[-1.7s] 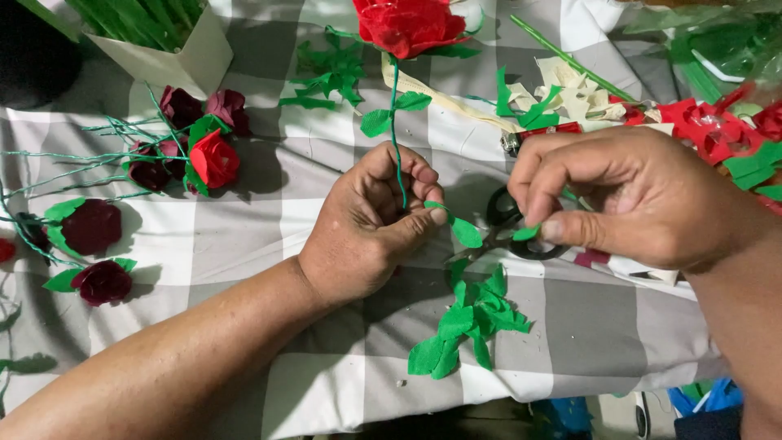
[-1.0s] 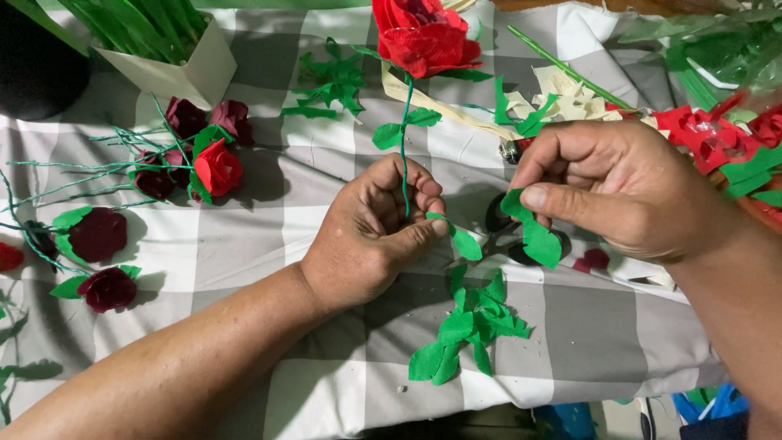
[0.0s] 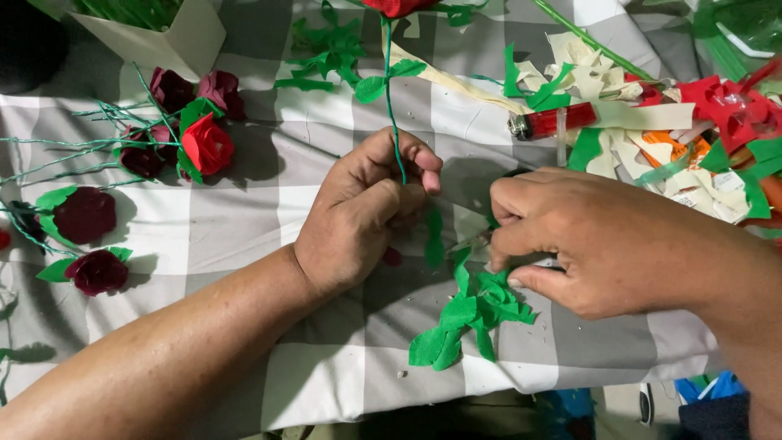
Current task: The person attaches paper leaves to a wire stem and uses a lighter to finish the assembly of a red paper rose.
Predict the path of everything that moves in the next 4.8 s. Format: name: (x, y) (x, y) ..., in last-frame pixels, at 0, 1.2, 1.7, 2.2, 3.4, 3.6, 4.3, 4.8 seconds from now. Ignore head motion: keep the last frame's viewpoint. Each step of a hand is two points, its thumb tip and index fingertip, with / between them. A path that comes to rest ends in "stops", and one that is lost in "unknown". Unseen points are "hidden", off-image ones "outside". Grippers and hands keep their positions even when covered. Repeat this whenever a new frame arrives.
red paper rose on wire stem: (387, 55) (437, 71) (431, 66) (447, 64) (437, 58) (441, 62) (427, 54) (442, 76)
green paper double leaf: (495, 288) (474, 206) (471, 201) (466, 197) (463, 185) (461, 188) (459, 191) (458, 200)
left hand: (415, 196)/(431, 173) (456, 215)/(449, 187) (456, 216)/(446, 186) (456, 199)/(445, 202) (456, 193)/(433, 199) (457, 195)/(441, 197) (458, 194)/(431, 194) (459, 206)/(444, 210)
right hand: (514, 283)/(504, 278) (507, 207)/(511, 215) (500, 208)/(501, 209) (490, 204)/(504, 210) (483, 200)/(495, 209) (488, 204)/(482, 202) (487, 205)/(464, 183) (475, 203)/(470, 203)

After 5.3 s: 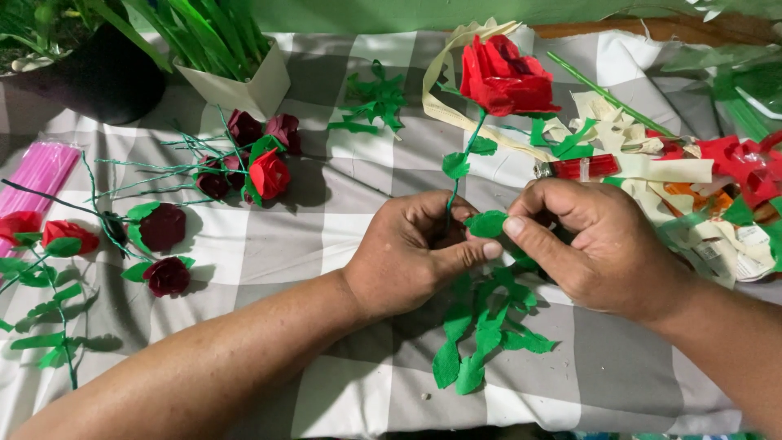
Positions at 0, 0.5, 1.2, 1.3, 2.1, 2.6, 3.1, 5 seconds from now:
red paper rose on wire stem: (479, 125) (478, 129) (473, 124) (472, 123) (469, 121) (431, 108) (437, 108) (420, 97)
wide green paper double leaf: (549, 263) (549, 263) (549, 263) (549, 263) (549, 263) (549, 263) (570, 263) (533, 357)
green paper double leaf: (486, 224) (489, 222) (487, 224) (487, 223) (481, 224) (474, 215) (473, 217) (462, 208)
left hand: (497, 250)/(471, 243) (486, 233)/(463, 242) (488, 233)/(465, 240) (486, 232)/(466, 242) (481, 232)/(461, 237) (472, 220)/(451, 229) (471, 221)/(452, 231) (462, 211)/(446, 219)
right hand: (509, 227)/(511, 235) (500, 241)/(499, 222) (500, 235)/(507, 237) (499, 235)/(510, 234) (498, 234)/(508, 239) (615, 221)/(596, 222) (562, 268)/(577, 277) (617, 333)/(644, 354)

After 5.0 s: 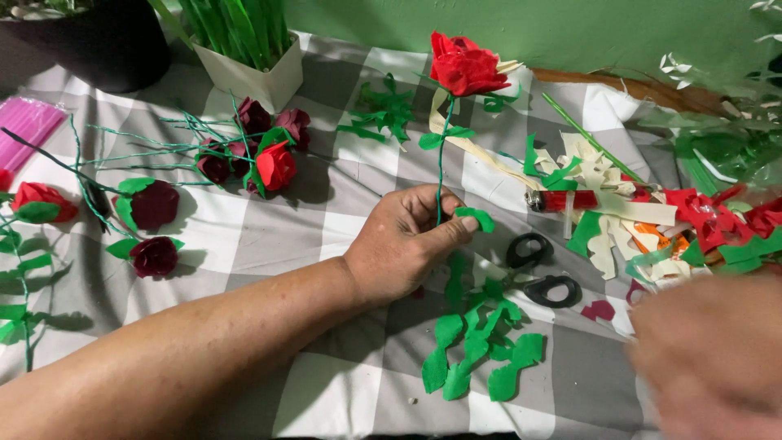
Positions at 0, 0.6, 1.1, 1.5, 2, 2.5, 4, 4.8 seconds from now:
black-handled scissors: (525, 274) (533, 276) (558, 262) (570, 260) (544, 266) (540, 268) stops
right hand: (611, 337)/(629, 358) (563, 304)/(542, 262) (581, 285)/(556, 260) (587, 288)/(545, 254) (552, 291)/(521, 260) (541, 290)/(515, 264) (541, 297)/(514, 266) (535, 299)/(518, 259)

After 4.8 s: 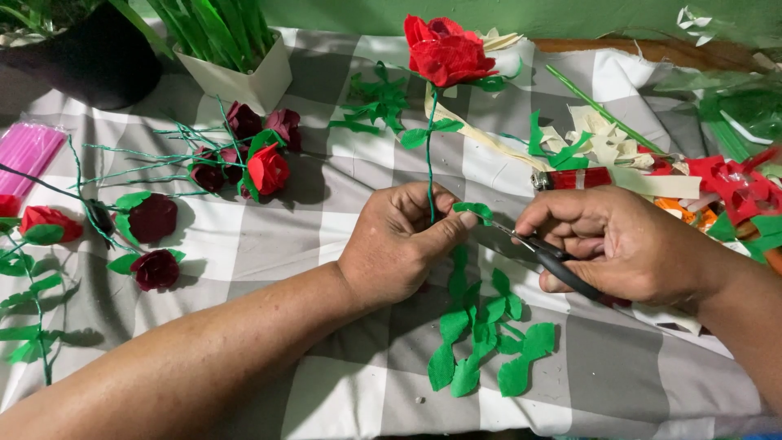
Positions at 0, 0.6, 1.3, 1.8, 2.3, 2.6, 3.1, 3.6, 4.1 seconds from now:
red paper rose on wire stem: (434, 105) (419, 103) (420, 98) (422, 96) (422, 99) (433, 102) (432, 99) (436, 98) (531, 146)
black-handled scissors: (542, 254) (549, 269) (543, 275) stops
green paper double leaf: (474, 211) (467, 207) (455, 209) (458, 207) (465, 204) (481, 217) (491, 217) (494, 218) (497, 244)
left hand: (472, 213)/(453, 226) (463, 209)/(444, 220) (454, 212)/(442, 224) (456, 211)/(443, 221) (467, 207)/(440, 216) (484, 219)/(445, 226) (479, 204)/(457, 217) (483, 211)/(455, 217) (509, 255)/(503, 245)
right hand: (538, 286)/(519, 245) (580, 310)/(534, 261) unknown

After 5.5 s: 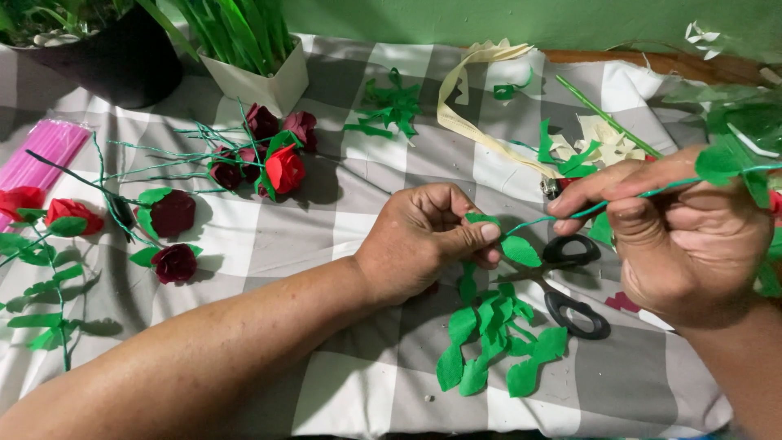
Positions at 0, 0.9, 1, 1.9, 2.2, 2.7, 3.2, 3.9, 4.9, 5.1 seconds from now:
red paper rose on wire stem: (736, 171) (701, 273) (708, 268) (732, 230) (734, 193) (737, 160) (729, 171) (699, 91) (638, 93) (663, 90)
green paper double leaf: (503, 238) (499, 237) (499, 237) (502, 238) (502, 240) (505, 236) (509, 268) (509, 254) (515, 244) (499, 236)
left hand: (496, 230)/(470, 231) (486, 232)/(488, 229) (477, 238)/(489, 220) (497, 250)/(470, 232) (499, 251)/(469, 234) (500, 253)/(480, 234) (488, 237)/(494, 225) (516, 286)/(510, 261) (502, 253)/(485, 246) (496, 251)/(484, 222)
right hand: (617, 198)/(610, 202) (615, 246)/(584, 237) (610, 244)/(586, 237) (603, 233)/(600, 228) (611, 219)/(619, 219) (615, 202)/(624, 198) (603, 204)/(606, 205) (579, 197)/(568, 203) (556, 210)/(549, 218) (562, 200)/(551, 204)

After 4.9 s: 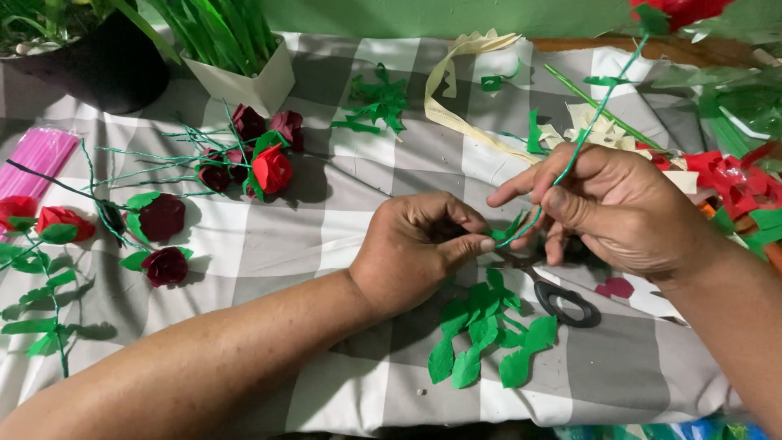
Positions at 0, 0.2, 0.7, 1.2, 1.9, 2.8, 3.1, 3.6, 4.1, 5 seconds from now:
red paper rose on wire stem: (623, 73) (648, 69) (668, 75) (689, 81) (705, 90) (701, 92) (700, 111) (631, 106) (557, 59) (510, 97)
green paper double leaf: (506, 232) (490, 225) (489, 217) (487, 217) (484, 217) (483, 223) (484, 224) (479, 231) (468, 221) (479, 218)
left hand: (494, 242)/(476, 235) (487, 241)/(475, 212) (480, 219)/(471, 231) (479, 218)/(470, 234) (476, 216)/(464, 229) (480, 225)/(460, 226) (480, 228)/(460, 229) (468, 245)/(478, 209) (474, 220)/(467, 226) (482, 231)/(463, 240)
right hand: (544, 196)/(538, 205) (551, 187)/(540, 190) (548, 187)/(532, 193) (546, 188)/(538, 188) (546, 194)/(538, 190) (547, 192)/(545, 199) (537, 202)/(531, 208) (511, 211)/(509, 211) (522, 203)/(526, 165) (483, 232)/(486, 236)

